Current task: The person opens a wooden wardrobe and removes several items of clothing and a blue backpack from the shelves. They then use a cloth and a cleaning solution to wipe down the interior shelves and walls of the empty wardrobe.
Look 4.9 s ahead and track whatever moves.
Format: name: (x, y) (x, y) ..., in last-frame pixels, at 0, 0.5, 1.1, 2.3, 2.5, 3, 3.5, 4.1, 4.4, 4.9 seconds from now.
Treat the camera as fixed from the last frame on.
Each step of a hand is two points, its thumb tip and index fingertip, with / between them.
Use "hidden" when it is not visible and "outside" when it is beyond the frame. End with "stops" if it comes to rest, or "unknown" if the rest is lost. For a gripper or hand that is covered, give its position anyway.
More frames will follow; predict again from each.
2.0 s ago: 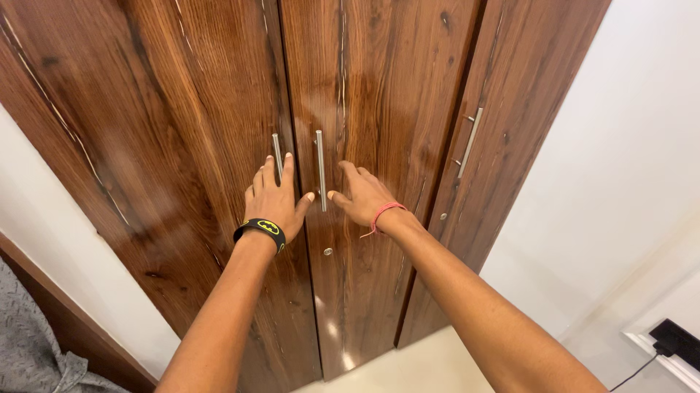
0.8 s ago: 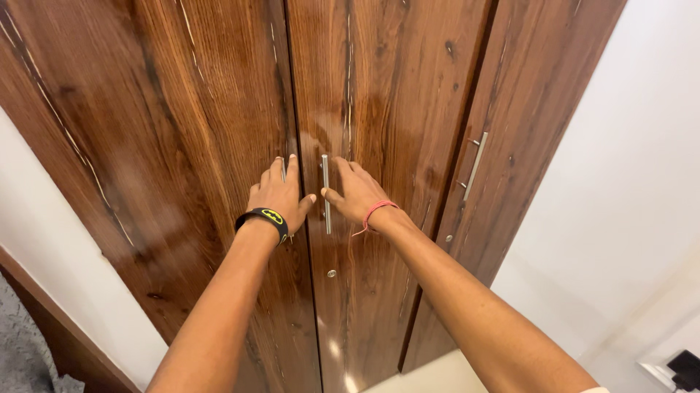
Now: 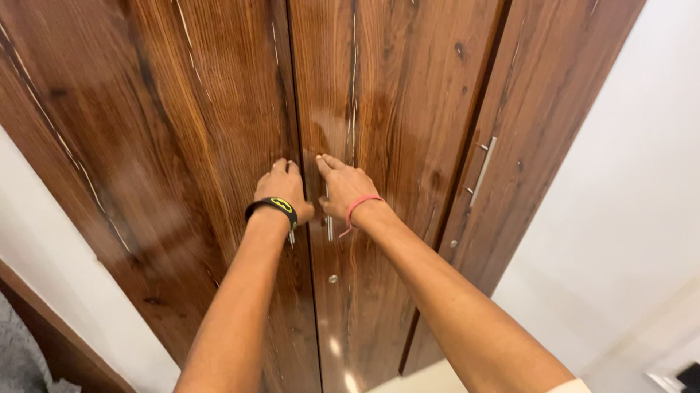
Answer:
wooden wardrobe door: (202, 183) (198, 183) (182, 183) (82, 168) (46, 166) outside outside (63, 202) stops
wooden wardrobe door with keyhole: (383, 189) (386, 186) (384, 189) (376, 170) (389, 165) (425, 152) (450, 152) (466, 150) stops
left hand: (309, 206)/(288, 166) (309, 205)/(292, 173) (299, 205)/(278, 175) (206, 190)/(157, 173) (174, 180)/(119, 174) (38, 194)/outside outside (115, 206)/(54, 169) (214, 208)/(178, 171) (250, 183)/(224, 151)
right hand: (324, 202)/(322, 154) (338, 202)/(332, 152) (348, 203)/(340, 156) (377, 181)/(376, 163) (391, 170)/(389, 150) (433, 170)/(451, 129) (439, 187)/(471, 150) (378, 193)/(392, 162) (351, 193)/(360, 163) (313, 167)/(316, 139)

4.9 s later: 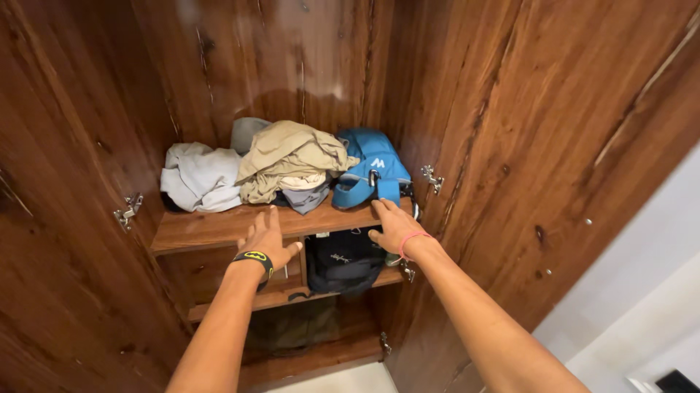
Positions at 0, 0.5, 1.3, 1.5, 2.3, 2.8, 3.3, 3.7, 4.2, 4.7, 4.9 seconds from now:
bundle of beige and dark clothes: (294, 162) (294, 162) (294, 162) (294, 162) (300, 167) (299, 169) (296, 173) (298, 173) (303, 177) (302, 180) (298, 182)
left hand: (299, 248)/(271, 206) (301, 220)/(278, 181) (285, 188)/(270, 155) (286, 187)/(272, 150) (299, 184)/(289, 154) (299, 187)/(290, 162) (293, 194)/(283, 168) (290, 180)/(257, 145) (296, 178)/(263, 160) (291, 178)/(281, 178) (289, 177)/(276, 186)
right hand: (372, 235)/(376, 201) (325, 220)/(329, 184) (308, 191)/(312, 156) (308, 186)/(308, 147) (310, 182)/(307, 145) (310, 184)/(305, 149) (316, 189)/(306, 154) (321, 184)/(329, 155) (325, 182)/(345, 166) (308, 168)/(343, 170) (307, 173)/(338, 169)

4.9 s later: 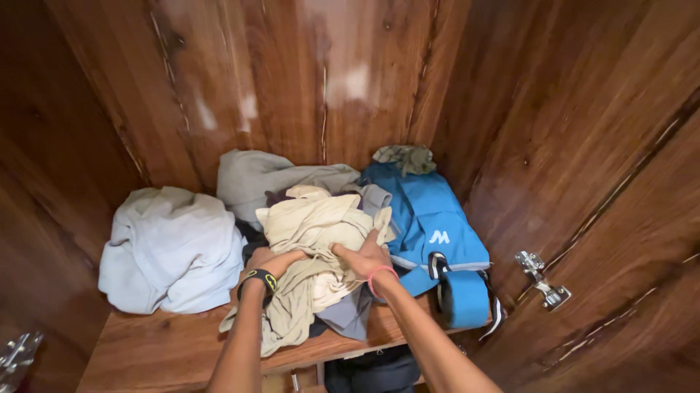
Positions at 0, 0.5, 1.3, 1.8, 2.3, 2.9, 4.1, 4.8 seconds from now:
bundle of beige and dark clothes: (317, 247) (313, 264) (294, 388) outside outside outside outside outside
left hand: (305, 256)/(284, 260) (301, 272)/(281, 269) (280, 384)/(275, 358) outside outside outside outside outside/(297, 359)
right hand: (332, 250)/(377, 232) (326, 271)/(374, 226) outside/(352, 331) outside outside outside outside outside/(372, 380)

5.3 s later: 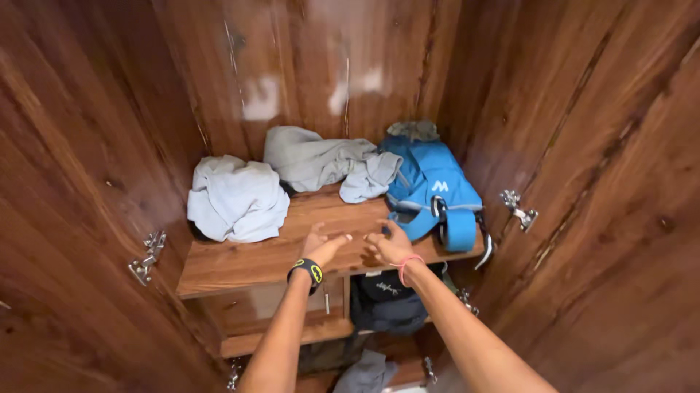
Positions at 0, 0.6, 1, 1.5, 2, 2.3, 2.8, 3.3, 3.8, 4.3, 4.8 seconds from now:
light grey garment: (327, 163) (327, 163) (327, 163) (326, 160) (325, 164) (326, 165) (332, 175) (337, 192) (348, 181) (355, 190) (391, 210)
left hand: (348, 239)/(322, 224) (332, 199)/(304, 190) (316, 175)/(285, 165) (307, 165)/(280, 146) (311, 171)/(292, 148) (311, 181)/(304, 175) (333, 202)/(327, 189) (344, 228)/(340, 213) (325, 199)/(324, 197) (319, 177)/(310, 174) (341, 206)/(355, 206)
right hand: (367, 237)/(375, 222) (359, 196)/(367, 183) (346, 177)/(358, 162) (347, 170)/(355, 146) (343, 183)/(353, 155) (335, 185)/(346, 159) (348, 167)/(347, 176) (360, 192)/(356, 195) (386, 195)/(380, 187) (392, 215)/(384, 202) (438, 239)/(409, 223)

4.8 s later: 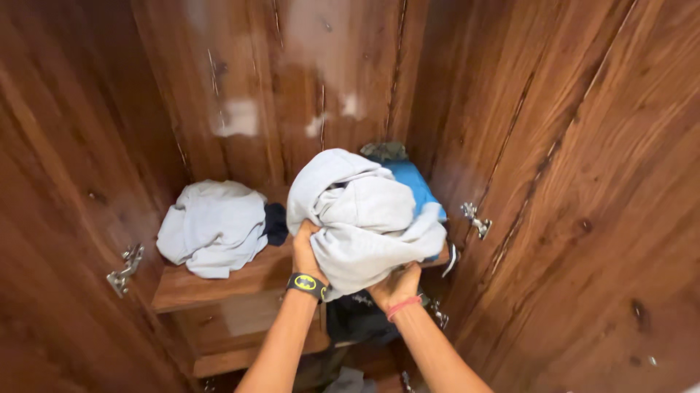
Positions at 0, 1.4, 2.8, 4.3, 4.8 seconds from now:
light grey garment: (361, 224) (358, 364) outside stops
left hand: (316, 221)/(328, 221) (291, 382)/(289, 348) (329, 379)/(310, 348) (293, 271)/(266, 251) (248, 247)/(217, 234)
right hand: (401, 248)/(377, 235) (389, 361)/(391, 350) (359, 367)/(359, 349) (337, 264)/(338, 244) (289, 243)/(293, 225)

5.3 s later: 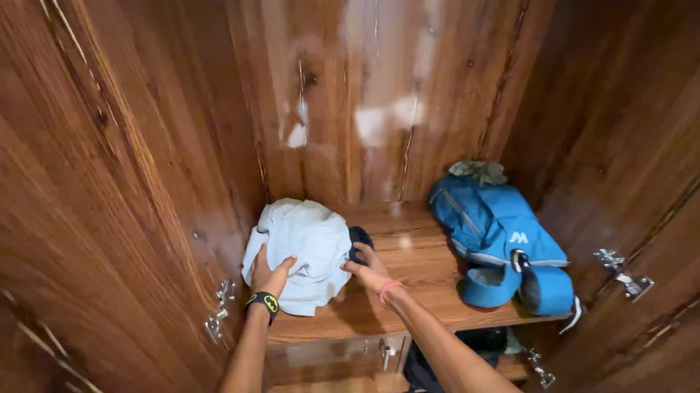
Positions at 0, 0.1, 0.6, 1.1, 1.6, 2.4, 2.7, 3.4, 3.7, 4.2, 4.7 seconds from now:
white garment bundled with dark cloth: (302, 254) (302, 254) (307, 258) (318, 276) (355, 303) outside outside outside outside outside outside
left hand: (295, 258)/(261, 243) (293, 252)/(261, 239) (299, 246)/(256, 246) (303, 254)/(292, 265) (339, 287)/(328, 283) outside outside outside outside outside outside
right hand: (343, 265)/(356, 244) (339, 262)/(356, 241) (332, 260)/(355, 247) (345, 282)/(348, 273) (397, 313)/(390, 292) outside outside outside outside outside outside

